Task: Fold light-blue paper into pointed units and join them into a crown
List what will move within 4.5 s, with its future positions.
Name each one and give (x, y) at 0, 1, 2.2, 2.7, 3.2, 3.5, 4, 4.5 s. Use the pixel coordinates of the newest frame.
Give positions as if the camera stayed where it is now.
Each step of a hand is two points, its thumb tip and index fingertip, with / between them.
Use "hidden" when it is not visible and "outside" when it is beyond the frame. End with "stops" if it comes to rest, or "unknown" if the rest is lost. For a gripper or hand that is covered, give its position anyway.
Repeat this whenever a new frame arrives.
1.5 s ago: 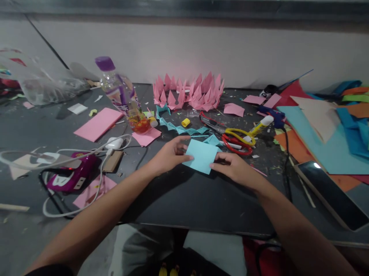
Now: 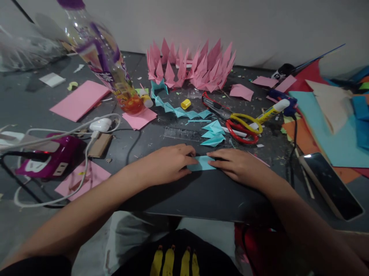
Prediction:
light-blue square of origami paper: (202, 163) (210, 148) (210, 152) (205, 164) stops
left hand: (188, 171)/(197, 167) (207, 149)/(205, 151) (206, 152)/(204, 158) (197, 166)/(193, 164) (193, 164)/(199, 160) (194, 166)/(197, 165) (194, 177)/(196, 164) (192, 181)/(198, 165)
right hand: (219, 166)/(207, 166) (219, 150)/(220, 151) (220, 150)/(226, 159) (209, 161)/(213, 166) (210, 161)/(214, 165) (209, 161)/(214, 165) (201, 182)/(197, 177) (223, 175)/(218, 177)

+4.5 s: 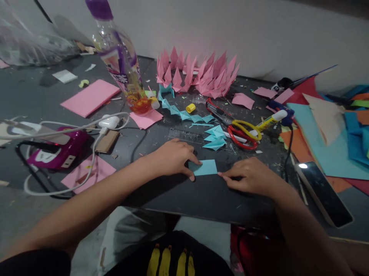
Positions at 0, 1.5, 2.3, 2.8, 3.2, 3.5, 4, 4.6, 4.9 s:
light-blue square of origami paper: (204, 167) (211, 150) (208, 166) (209, 167) (209, 164) (211, 166) (212, 162) (213, 145) (215, 150)
left hand: (193, 181)/(199, 166) (210, 160)/(207, 154) (217, 146)/(212, 166) (207, 162)/(207, 165) (208, 163)/(208, 164) (204, 161)/(205, 164) (213, 162)/(213, 163) (206, 145)/(208, 145) (210, 153)/(211, 145)
right hand: (222, 177)/(218, 179) (218, 152)/(218, 160) (225, 163)/(218, 164) (214, 162)/(210, 161) (213, 162)/(210, 165) (216, 162)/(214, 168) (219, 159)/(215, 161) (225, 153)/(219, 153) (216, 156)/(213, 161)

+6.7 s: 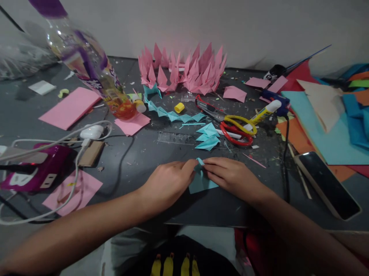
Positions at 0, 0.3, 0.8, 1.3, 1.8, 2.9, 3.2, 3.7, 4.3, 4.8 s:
light-blue square of origami paper: (201, 178) (201, 178) (202, 178) (201, 178) (202, 178) (202, 180) (204, 177) (201, 177) (206, 171) (201, 171)
left hand: (190, 173)/(192, 168) (191, 177)/(194, 174) (192, 179)/(195, 177) (192, 179)/(194, 177) (190, 180)/(194, 178) (196, 180)/(196, 174) (196, 183)/(193, 177) (193, 194)/(195, 177) (199, 185)/(194, 173) (192, 178)/(193, 173)
right hand: (207, 171)/(202, 169) (208, 172)/(202, 170) (208, 174)/(201, 172) (208, 175)/(201, 173) (208, 176)/(201, 173) (204, 178)/(206, 178) (208, 175)/(217, 183) (202, 168)/(195, 162) (207, 187)/(201, 166) (208, 189)/(205, 179)

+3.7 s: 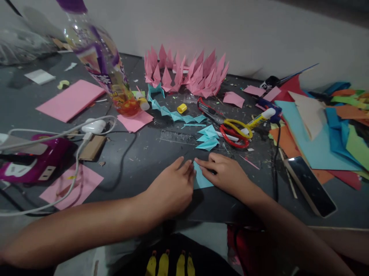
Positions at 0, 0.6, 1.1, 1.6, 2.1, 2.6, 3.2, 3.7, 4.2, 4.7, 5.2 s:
light-blue square of origami paper: (201, 176) (206, 170) (201, 170) (204, 159) (202, 159) (200, 158) (199, 157) (199, 158) (200, 157) (200, 155) (204, 157)
left hand: (193, 192)/(194, 175) (198, 183)/(194, 172) (192, 176)/(193, 171) (198, 177)/(193, 174) (196, 184)/(198, 176) (197, 187)/(196, 178) (199, 185)/(200, 176) (199, 190)/(199, 177) (201, 188)/(200, 175) (203, 189)/(200, 175) (201, 185)/(201, 175)
right hand: (202, 167)/(195, 161) (206, 185)/(201, 165) (208, 187)/(204, 177) (211, 170)/(207, 174) (207, 162)/(208, 165) (203, 159)/(205, 162) (204, 159)/(206, 161) (204, 158)/(205, 160) (204, 158)/(205, 159) (204, 161)/(205, 160) (213, 162)/(215, 157)

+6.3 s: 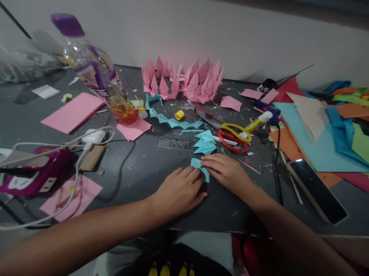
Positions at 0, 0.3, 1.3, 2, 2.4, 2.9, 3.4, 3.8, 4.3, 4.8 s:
light-blue square of origami paper: (201, 169) (201, 169) (201, 173) (203, 171) (203, 172) (200, 171) (204, 171) (203, 180) (202, 182) (200, 185)
left hand: (205, 194)/(202, 180) (204, 194)/(202, 178) (191, 174)/(195, 169) (192, 175)/(201, 168) (193, 174)/(201, 168) (196, 165)/(201, 164) (198, 158)/(200, 159) (202, 166)/(202, 168) (204, 170)/(204, 173) (196, 171)/(197, 172)
right hand: (207, 166)/(199, 165) (206, 167)/(198, 162) (206, 172)/(199, 170) (212, 170)/(206, 169) (209, 166)/(206, 166) (205, 169)/(202, 160) (209, 159)/(207, 162) (207, 170)/(206, 174) (208, 172)/(206, 175) (205, 172)/(202, 172)

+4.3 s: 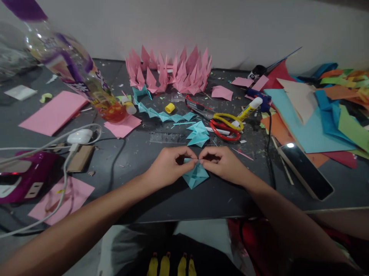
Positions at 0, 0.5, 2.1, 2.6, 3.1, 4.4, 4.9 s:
left hand: (196, 161)/(197, 164) (190, 163)/(191, 164) (190, 176)/(190, 176) (187, 178)/(188, 177) (188, 177)/(187, 178) (189, 181)/(189, 182) (192, 200)/(191, 186)
right hand: (201, 162)/(199, 166) (199, 163)/(196, 164) (199, 168)/(195, 165) (199, 168)/(195, 166) (199, 168)/(194, 166) (197, 168)/(191, 165) (196, 180)/(190, 163)

